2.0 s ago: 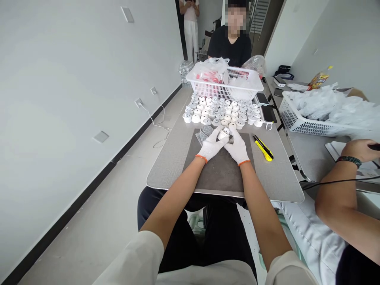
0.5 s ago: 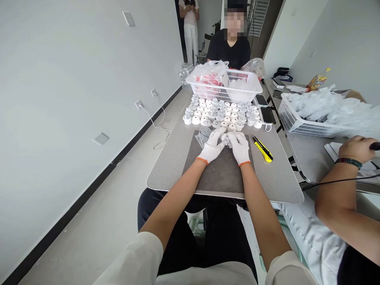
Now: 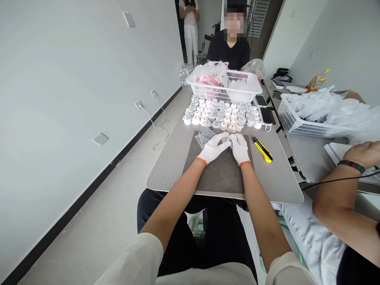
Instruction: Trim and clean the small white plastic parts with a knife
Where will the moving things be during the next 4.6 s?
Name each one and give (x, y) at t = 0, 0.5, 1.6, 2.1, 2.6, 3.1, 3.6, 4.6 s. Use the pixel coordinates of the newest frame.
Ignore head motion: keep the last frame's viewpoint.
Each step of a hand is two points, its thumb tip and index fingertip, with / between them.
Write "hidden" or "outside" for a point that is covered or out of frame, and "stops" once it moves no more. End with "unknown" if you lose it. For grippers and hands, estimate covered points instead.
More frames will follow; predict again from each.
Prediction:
left hand: (228, 142)/(228, 134) (228, 143)/(228, 134) (228, 143)/(228, 134) (227, 142)/(227, 133) (227, 142)/(227, 133) (226, 141)/(227, 133) (223, 137)/(226, 130) (222, 134)/(225, 135)

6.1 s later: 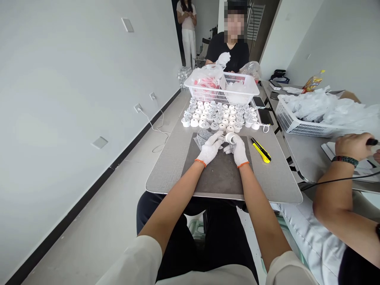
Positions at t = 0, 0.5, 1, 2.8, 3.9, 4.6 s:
left hand: (221, 141)/(222, 132) (221, 146)/(220, 128) (225, 143)/(219, 128) (211, 128)/(214, 128) (221, 135)/(222, 137) (221, 136)/(222, 136)

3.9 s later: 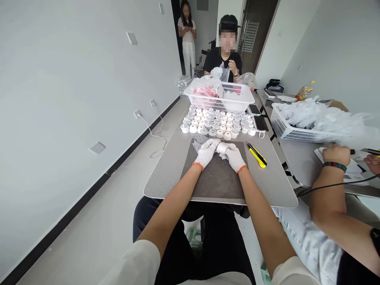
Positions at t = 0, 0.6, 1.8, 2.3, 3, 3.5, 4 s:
left hand: (219, 141)/(220, 143) (219, 142)/(220, 141) (225, 143)/(227, 144) unknown
right hand: (271, 147)/(261, 147) (318, 130)/(284, 142) (235, 140)/(222, 147) (345, 123)/(303, 136) (355, 132)/(330, 142) (362, 139)/(323, 139) (323, 142)/(296, 143)

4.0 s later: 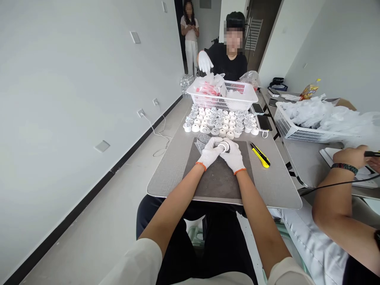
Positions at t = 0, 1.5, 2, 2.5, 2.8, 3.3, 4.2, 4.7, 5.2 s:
right hand: (330, 142)/(301, 142) (355, 135)/(315, 144) (347, 132)/(318, 145) (370, 147)/(327, 134) outside/(349, 129) (341, 128)/(305, 125) (348, 143)/(314, 143) (258, 145)/(248, 141) (231, 140)/(224, 140)

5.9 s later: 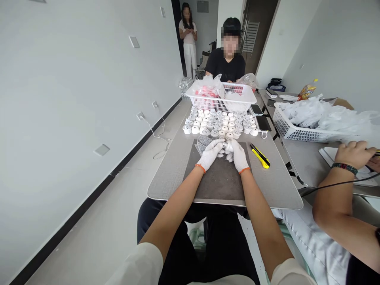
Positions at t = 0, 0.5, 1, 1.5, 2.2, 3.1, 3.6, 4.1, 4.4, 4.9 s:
small white round plastic part: (229, 146) (227, 148) (226, 145) (224, 146) (229, 143) (226, 148) (222, 147) (219, 146) stops
left hand: (224, 144)/(224, 141) (223, 142)/(224, 143) (222, 143)/(222, 140) (221, 141)/(220, 141) (223, 145)/(222, 140) (222, 146)/(224, 145) (226, 148)/(223, 140) (225, 148)/(220, 139) (225, 152)/(221, 138) (223, 147)/(225, 144)
right hand: (230, 142)/(228, 138) (244, 143)/(228, 149) (222, 146)/(227, 139) (325, 134)/(302, 131) (336, 134)/(309, 135) (336, 128)/(297, 132) (258, 139)/(250, 138) (233, 143)/(233, 135) (285, 138)/(259, 143) (364, 126)/(326, 126)

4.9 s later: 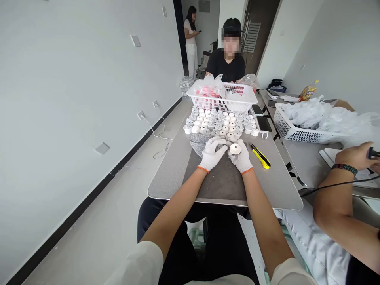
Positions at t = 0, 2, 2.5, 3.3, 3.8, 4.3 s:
small white round plastic part: (219, 148) (227, 148) (230, 147) (226, 144) hidden hidden
small white round plastic part: (235, 149) (236, 146) (235, 147) (233, 148) (232, 147) (223, 147)
left hand: (224, 147)/(226, 144) (227, 154)/(225, 143) (227, 155)/(229, 151) (226, 154)/(227, 151) (224, 144)/(227, 150) (228, 147)/(226, 148)
right hand: (365, 128)/(327, 127) (241, 137)/(237, 145) unknown

